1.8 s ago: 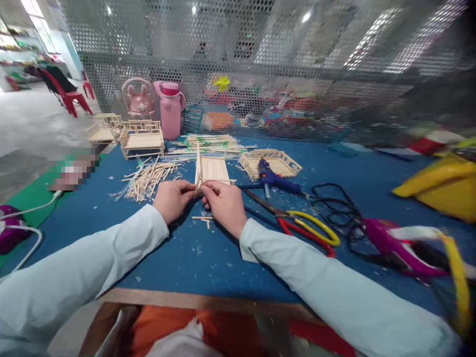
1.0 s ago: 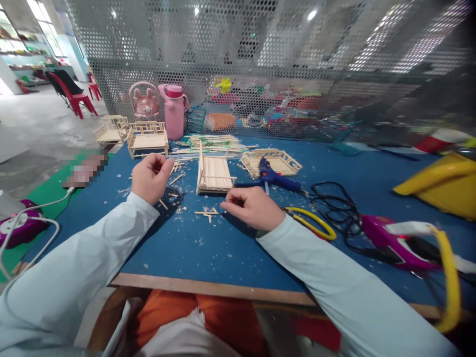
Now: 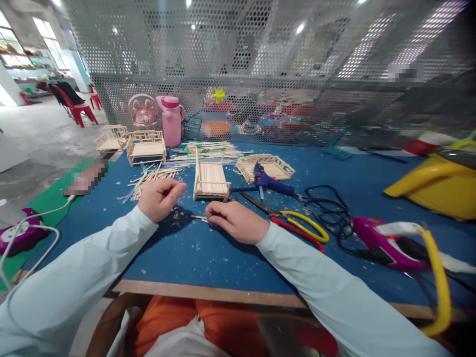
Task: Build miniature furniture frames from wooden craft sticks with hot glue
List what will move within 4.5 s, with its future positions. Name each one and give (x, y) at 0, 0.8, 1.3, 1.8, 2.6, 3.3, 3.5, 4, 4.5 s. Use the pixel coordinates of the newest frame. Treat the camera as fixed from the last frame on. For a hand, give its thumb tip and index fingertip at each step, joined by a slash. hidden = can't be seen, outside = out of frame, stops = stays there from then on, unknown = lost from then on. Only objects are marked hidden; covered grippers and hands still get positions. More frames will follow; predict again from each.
scissors with red and yellow handles: (286, 219) (286, 219) (280, 218) (279, 223) (239, 238) (256, 221) (258, 221) (285, 236) (301, 232)
thin wooden craft stick: (201, 217) (210, 222) (233, 219) (228, 223) (221, 207) (226, 222) (226, 216) (215, 214) (213, 217)
left hand: (185, 186)/(182, 196) (212, 213)/(202, 223) (237, 220)/(229, 222) (233, 223)/(225, 227) (224, 205)/(220, 209) (224, 220)/(228, 222) (229, 221)/(229, 220) (223, 213)/(214, 222) (229, 224)/(221, 238)
right hand: (210, 218)/(209, 225) (227, 235)/(224, 234) (295, 232)/(277, 210) (287, 235)/(278, 218) (221, 239)/(224, 224) (228, 217)/(238, 209) (229, 216)/(239, 208) (266, 241)/(276, 220) (303, 233)/(291, 218)

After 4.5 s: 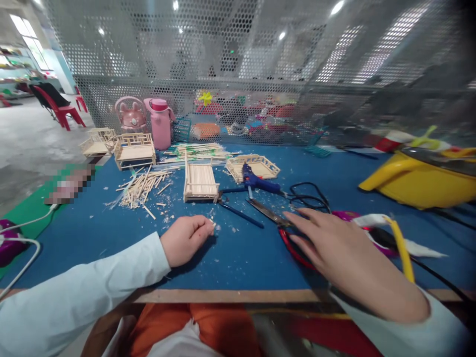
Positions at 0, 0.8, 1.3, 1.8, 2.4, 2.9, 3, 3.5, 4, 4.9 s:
blue hot glue gun: (257, 181) (257, 181) (257, 181) (257, 181) (257, 181) (257, 181) (257, 181) (257, 181) (252, 178) (230, 187)
tiny wooden stick piece: (215, 226) (195, 194) (192, 192) (192, 192) (192, 193) (196, 193) (193, 197) (196, 202) hidden hidden
left hand: (218, 224)/(211, 238) (183, 189)/(180, 189) (191, 197)/(190, 191) (189, 197)/(189, 190) (188, 194)/(188, 189) (176, 189)/(178, 181) (188, 195)/(188, 193) (193, 202)/(196, 207) (185, 207)/(186, 212) (186, 209)/(188, 216)
right hand: (287, 228)/(276, 215) (196, 193)/(194, 198) (196, 191)/(193, 192) (196, 192)/(193, 194) (196, 193)/(193, 193) (197, 195)/(195, 196) (195, 199)/(194, 201) (201, 202)/(198, 204) (261, 185)/(252, 177) (229, 196)/(224, 193)

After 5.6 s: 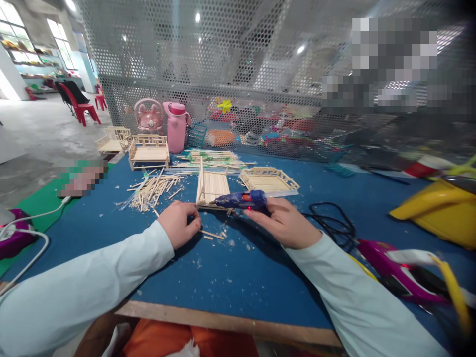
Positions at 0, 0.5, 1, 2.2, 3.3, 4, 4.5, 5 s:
blue hot glue gun: (247, 200) (248, 200) (244, 201) (269, 186) (269, 194) stops
tiny wooden stick piece: hidden hidden hidden hidden (210, 210) (207, 202) (207, 201) hidden
left hand: (197, 219)/(198, 225) (198, 219)/(197, 225) (197, 219)/(198, 225) (204, 216)/(206, 219) (207, 212)/(208, 214) (191, 208)/(200, 196) (190, 207)/(200, 196) (189, 204)/(195, 194)
right hand: (244, 210)/(246, 214) (247, 208)/(256, 218) (242, 210)/(240, 208) (271, 190)/(272, 188) (210, 216)/(209, 221) (210, 203)/(206, 205) (210, 202)/(206, 203) (238, 200)/(231, 187)

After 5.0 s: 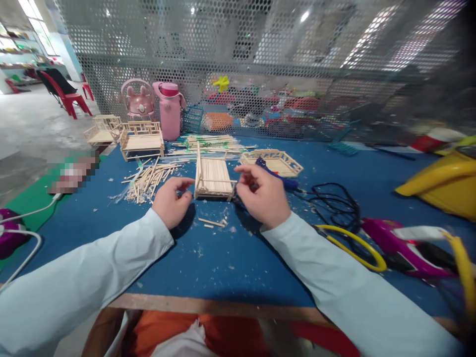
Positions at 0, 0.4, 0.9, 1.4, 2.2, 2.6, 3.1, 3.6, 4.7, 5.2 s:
miniature stick bench frame with tall back posts: (213, 178) (212, 179) (213, 185) (214, 182) (219, 182) (220, 182) (218, 183) (226, 179) (215, 180) (213, 180)
left hand: (188, 193)/(193, 182) (191, 196)/(193, 187) (198, 197)/(196, 192) (200, 197)/(195, 193) (205, 196)/(201, 195) (205, 194)/(202, 192) (177, 166)/(174, 172) (210, 199)/(201, 190) (209, 194)/(207, 196) (208, 194)/(207, 196)
right hand: (239, 186)/(231, 172) (224, 195)/(221, 197) (209, 187)/(207, 188) (236, 162)/(224, 160) (231, 198)/(228, 188) (230, 199)/(227, 188) (228, 201)/(228, 192) (244, 181)/(249, 194) (221, 182)/(217, 190) (219, 183)/(215, 190)

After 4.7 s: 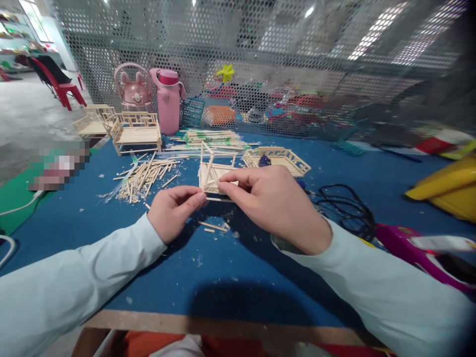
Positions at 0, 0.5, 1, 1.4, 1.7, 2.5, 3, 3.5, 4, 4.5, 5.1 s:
left hand: (210, 195)/(207, 197) (210, 195)/(207, 197) (209, 196)/(207, 197) (210, 195)/(208, 197) (210, 195)/(207, 198) (210, 196)/(208, 198) (208, 196)/(208, 198) (209, 195)/(207, 197) (211, 196)/(207, 197) (206, 196)/(197, 185) (215, 190)/(212, 176)
right hand: (224, 181)/(219, 190) (222, 183)/(217, 191) (225, 183)/(219, 192) (225, 183)/(218, 193) (230, 182)/(223, 196) (223, 184)/(217, 195) (224, 185)/(216, 192) (230, 183)/(222, 201) (228, 190)/(221, 198) (230, 193)/(214, 192) (235, 197)/(218, 196)

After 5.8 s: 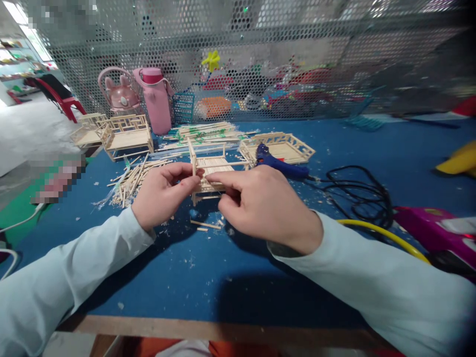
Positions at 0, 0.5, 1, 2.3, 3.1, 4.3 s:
left hand: (203, 179)/(207, 178) (206, 175)/(205, 167) (213, 179)/(202, 168) (200, 197)/(195, 187) (197, 200)/(195, 183) (198, 203)/(195, 184)
right hand: (227, 195)/(209, 188) (227, 194)/(203, 181) (229, 196)/(208, 188) (240, 188)/(235, 173) (209, 200)/(199, 192) (204, 198)/(198, 195)

